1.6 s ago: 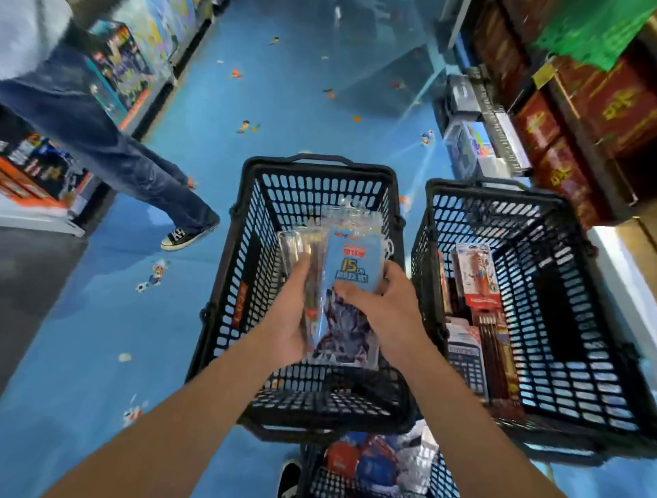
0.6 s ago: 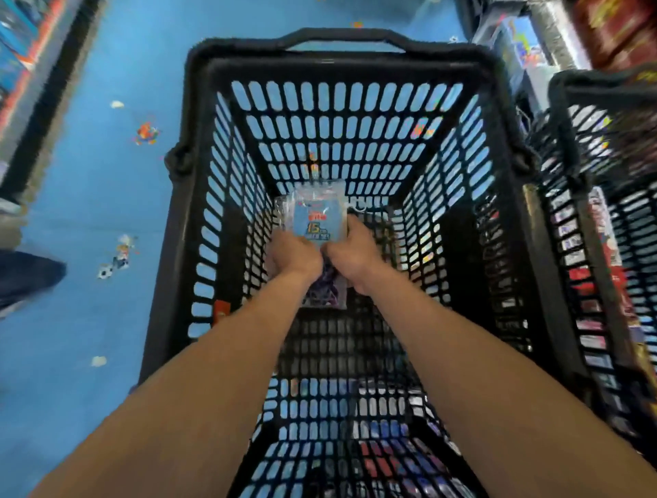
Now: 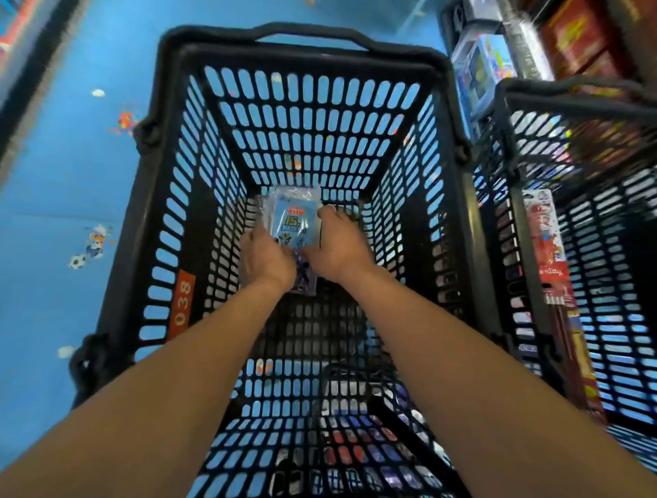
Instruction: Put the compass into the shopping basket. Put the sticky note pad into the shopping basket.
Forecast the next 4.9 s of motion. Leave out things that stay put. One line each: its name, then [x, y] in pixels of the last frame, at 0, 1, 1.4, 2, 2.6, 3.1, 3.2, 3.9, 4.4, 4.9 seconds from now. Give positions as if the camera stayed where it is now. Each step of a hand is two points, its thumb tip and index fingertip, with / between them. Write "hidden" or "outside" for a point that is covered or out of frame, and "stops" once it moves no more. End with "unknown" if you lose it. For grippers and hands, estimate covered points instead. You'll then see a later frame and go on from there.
blue ruler set packs: [293, 236] outside hidden hidden hidden hidden hidden hidden hidden hidden
Hello Kitty sticky note pad stack: hidden [372, 431] [372, 431] [372, 431] [380, 440] [395, 447] [390, 445] [379, 434] [371, 428] [367, 420]
left hand: [286, 244]/[272, 230] outside outside [370, 460]/[360, 445] [364, 447]/[368, 442] [388, 441]/[389, 427] [389, 439]/[390, 428] [381, 432]/[382, 427] [372, 423]/[372, 417] [364, 420]/[364, 409]
right hand: [303, 247]/[316, 221] outside outside/[445, 491] [386, 439]/[389, 408] [394, 444]/[386, 432] [394, 437]/[389, 421] [393, 434]/[388, 416] [388, 422]/[396, 420] [388, 441]/[388, 427] [394, 434]/[393, 432]

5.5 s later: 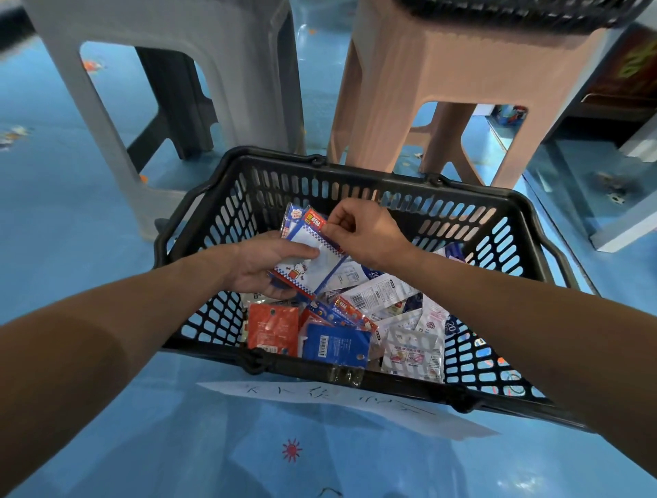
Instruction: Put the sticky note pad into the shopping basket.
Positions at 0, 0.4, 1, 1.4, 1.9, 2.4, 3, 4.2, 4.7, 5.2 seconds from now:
Hello Kitty sticky note pad stack: [307, 254] [300, 243] [296, 237] [309, 251] [307, 255] [306, 252] [303, 243] [305, 245] [321, 249] [321, 239]
left hand: [320, 259]/[318, 258] [305, 240]/[303, 245] [301, 242]/[302, 248] [323, 252]/[318, 259] [312, 255]/[308, 262] [311, 252]/[307, 261] [307, 249]/[307, 254] [308, 233]/[307, 249] [310, 228]/[315, 249] [325, 271]/[327, 253]
right hand: [324, 226]/[330, 227] [331, 267]/[344, 268] [333, 263]/[336, 267] [328, 228]/[337, 231] [359, 347]/[355, 326] [360, 345]/[360, 329] [355, 269]/[364, 259] [348, 334]/[353, 319] [361, 249]/[357, 242] [318, 231]/[327, 229]

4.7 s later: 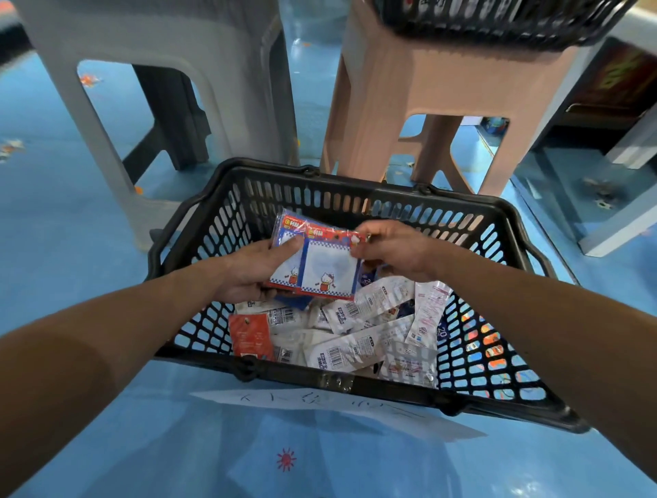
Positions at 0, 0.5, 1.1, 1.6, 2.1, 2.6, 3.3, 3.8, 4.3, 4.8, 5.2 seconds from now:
Hello Kitty sticky note pad stack: [313, 257] [313, 248] [359, 262] [361, 262] [357, 243] [341, 223] [329, 218] [313, 162] hidden hidden outside
left hand: [302, 236]/[308, 257] [317, 278]/[320, 261] [289, 318]/[284, 281] [305, 276]/[294, 273] [316, 226]/[328, 236] [343, 210]/[346, 219] [336, 211]/[333, 212] [312, 163]/[325, 168] unknown
right hand: [352, 256]/[349, 250] [309, 240]/[319, 238] [355, 267]/[364, 245] [361, 267]/[363, 247] [362, 249]/[355, 233] [343, 223]/[329, 213] [337, 217]/[321, 209] [329, 182]/[321, 140] unknown

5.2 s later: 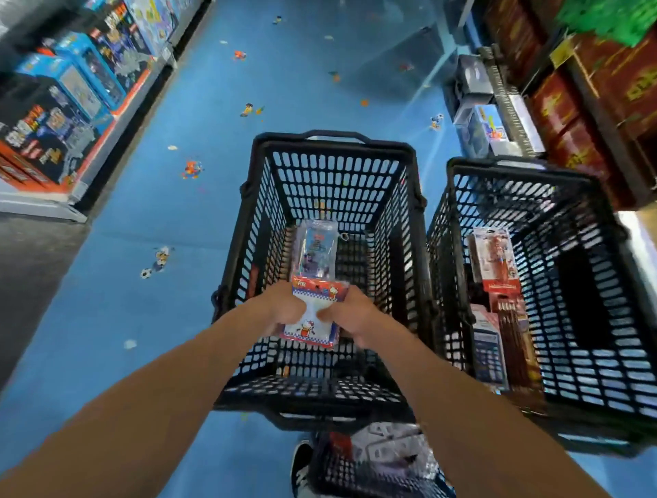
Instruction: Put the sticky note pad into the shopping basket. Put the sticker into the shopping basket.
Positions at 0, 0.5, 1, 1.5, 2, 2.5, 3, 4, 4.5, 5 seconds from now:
Hello Kitty sticky note pad stack: [313, 311] [305, 342] [305, 340] [311, 354] [311, 354] hidden hidden hidden hidden hidden
red-bordered sticky note pad: [340, 444] [340, 444] [340, 444] [340, 444] [340, 444] [340, 444] [344, 455] [357, 404] [355, 389] [360, 417]
pink and purple pony packs: hidden hidden hidden hidden hidden hidden [359, 405] [358, 393] [373, 399] [375, 390]
left hand: [291, 314]/[301, 310] [288, 338]/[284, 337] [284, 337]/[282, 328] [309, 335]/[295, 332] outside [364, 481]/[353, 469] [358, 447]/[345, 439] [351, 412]/[355, 397] [351, 401]/[351, 394] [372, 408]/[366, 407]
right hand: [321, 317]/[319, 306] [310, 348]/[307, 336] [312, 337]/[327, 337] [317, 338]/[335, 314] [461, 478]/[473, 479] [395, 486]/[395, 472] [353, 436]/[350, 437] [380, 414]/[372, 391] [385, 396]/[389, 405] [394, 391]/[395, 394]

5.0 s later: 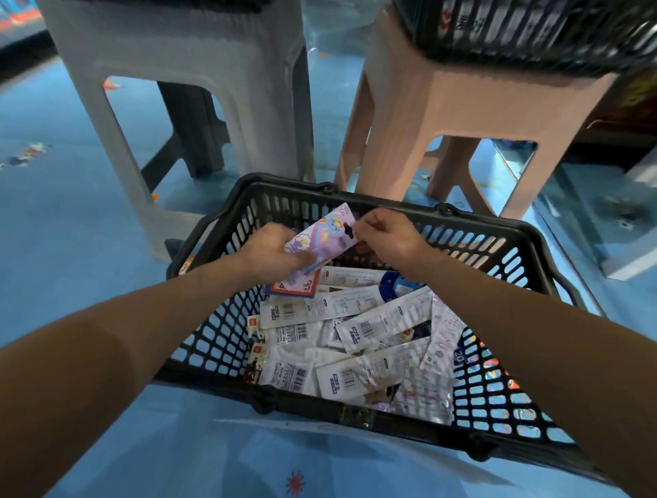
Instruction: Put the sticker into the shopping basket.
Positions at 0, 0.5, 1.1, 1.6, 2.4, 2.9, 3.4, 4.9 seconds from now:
red-bordered sticky note pad: [295, 281] [292, 280] [318, 292] [320, 304] [302, 310] [300, 314] [297, 309] [343, 316]
pink and purple pony packs: [322, 238] [312, 238] [344, 254] [358, 271] [336, 267] [335, 274] [332, 267] [352, 266]
left hand: [316, 256]/[304, 262] [304, 251]/[298, 261] [336, 269]/[333, 271] [340, 266]/[337, 281] [336, 279]/[332, 282] [334, 286]/[331, 285] [333, 278]/[327, 280] [358, 279]/[351, 284]
right hand: [355, 224]/[357, 235] [402, 286]/[397, 284] [429, 382]/[412, 364] [393, 230]/[372, 251] [367, 319]/[377, 327] [370, 412]/[367, 408] [372, 296]/[357, 299] [415, 269]/[410, 272]

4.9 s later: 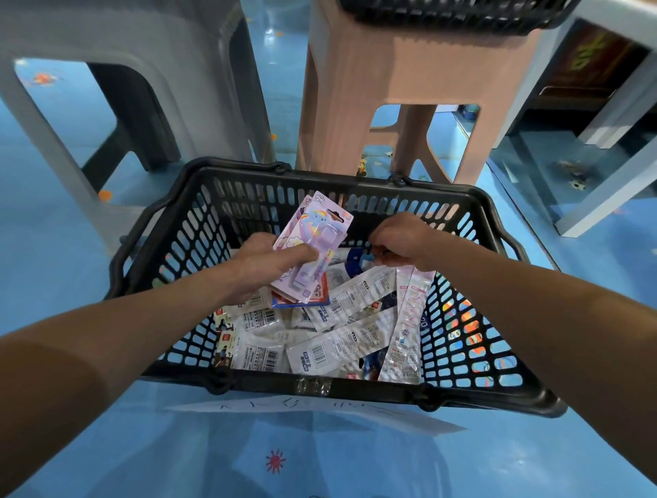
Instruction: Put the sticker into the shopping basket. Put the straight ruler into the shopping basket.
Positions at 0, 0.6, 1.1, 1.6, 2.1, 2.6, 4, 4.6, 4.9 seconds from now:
red-bordered sticky note pad: [305, 294] [298, 286] [227, 103] outside hidden outside outside stops
pink and purple pony packs: [312, 244] [299, 231] [306, 71] hidden hidden outside outside outside outside
left hand: [316, 256]/[311, 262] [305, 238]/[312, 234] [306, 45]/[335, 75] unknown
right hand: [375, 242]/[371, 246] [305, 234]/[305, 229] [294, 44]/[318, 88] unknown

